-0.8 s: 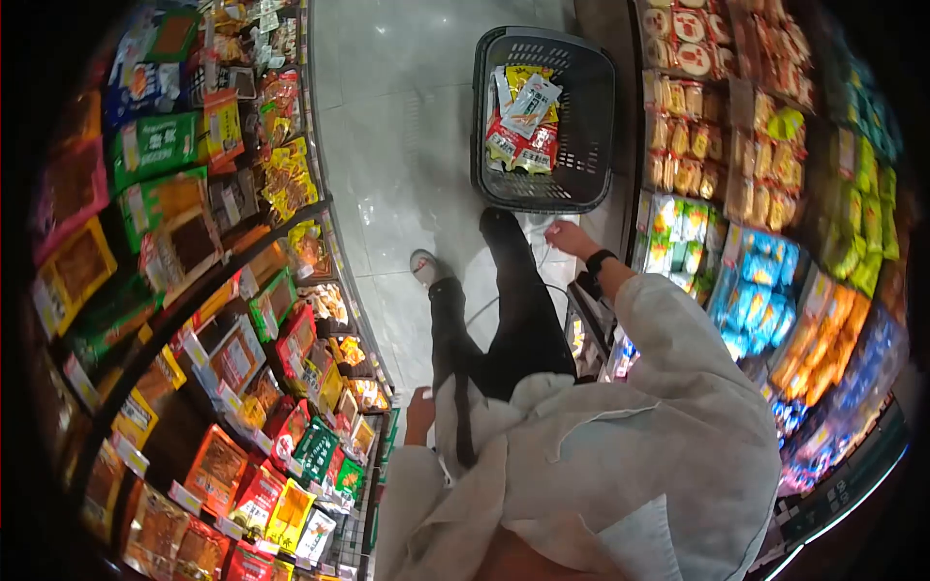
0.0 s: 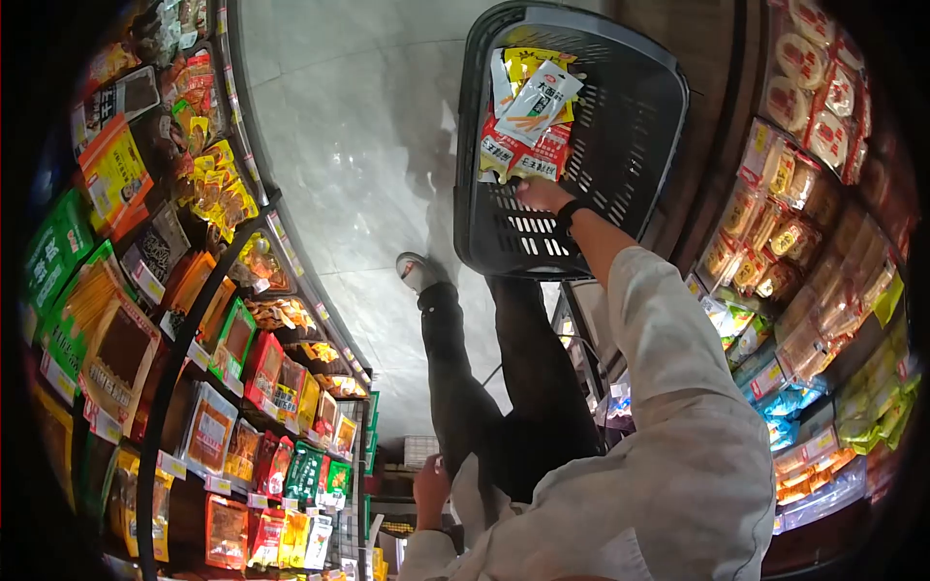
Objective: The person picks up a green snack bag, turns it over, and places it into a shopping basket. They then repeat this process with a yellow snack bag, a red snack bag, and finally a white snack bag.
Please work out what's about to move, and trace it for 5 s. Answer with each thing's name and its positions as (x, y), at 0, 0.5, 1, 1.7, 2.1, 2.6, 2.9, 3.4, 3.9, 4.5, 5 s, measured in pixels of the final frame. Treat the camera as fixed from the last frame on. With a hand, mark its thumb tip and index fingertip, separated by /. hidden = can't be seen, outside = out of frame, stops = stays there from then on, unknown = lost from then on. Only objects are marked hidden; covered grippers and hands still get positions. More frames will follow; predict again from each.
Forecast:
white snack bag: (539, 102) (546, 84) (549, 124) (437, 547) outside outside outside outside (450, 572) (417, 580) (370, 576)
left hand: (439, 467)/(440, 455) (445, 465)/(440, 452) (441, 466)/(436, 451) (398, 451)/(396, 441) (388, 578)/(371, 569) outside outside/(456, 580) (470, 578)/(455, 574) (466, 560)/(455, 556) (426, 558)/(420, 556) (386, 559)/(380, 554)
right hand: (515, 194)/(520, 197) (524, 114)/(521, 95) (522, 152)/(541, 156) (466, 474)/(479, 476) (409, 580)/outside outside outside/(449, 578) (462, 575)/(450, 572) (463, 567)/(452, 564) (422, 563)/(416, 556) (379, 560)/(373, 552)

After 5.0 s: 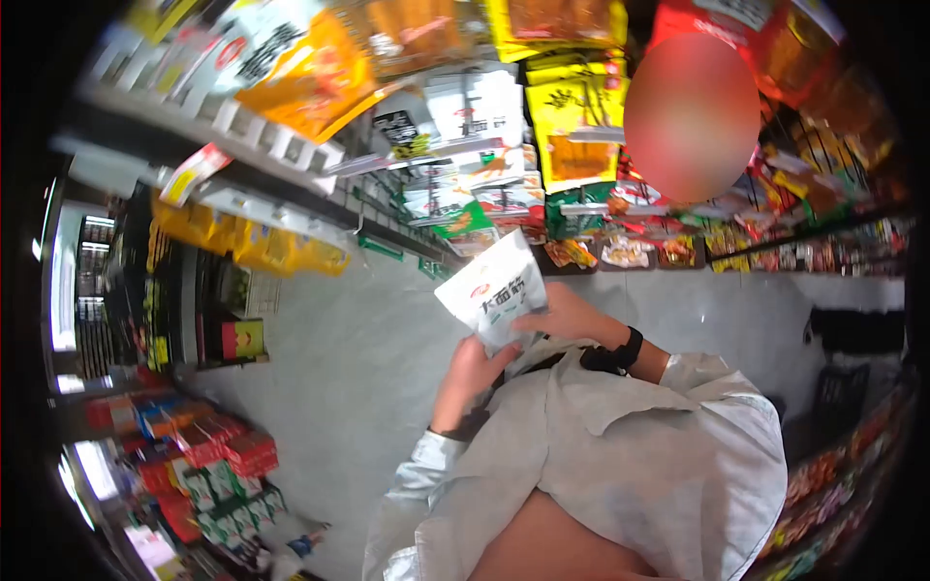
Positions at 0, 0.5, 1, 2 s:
white snack bag: (494, 292) (613, 294) (538, 311) (512, 460)
left hand: (517, 347)/(511, 326) (596, 345)/(595, 320) (520, 366)/(519, 342) (504, 500)/(502, 483)
right hand: (518, 326)/(513, 310) (606, 323)/(601, 303) (530, 346)/(524, 318) (501, 509)/(520, 484)

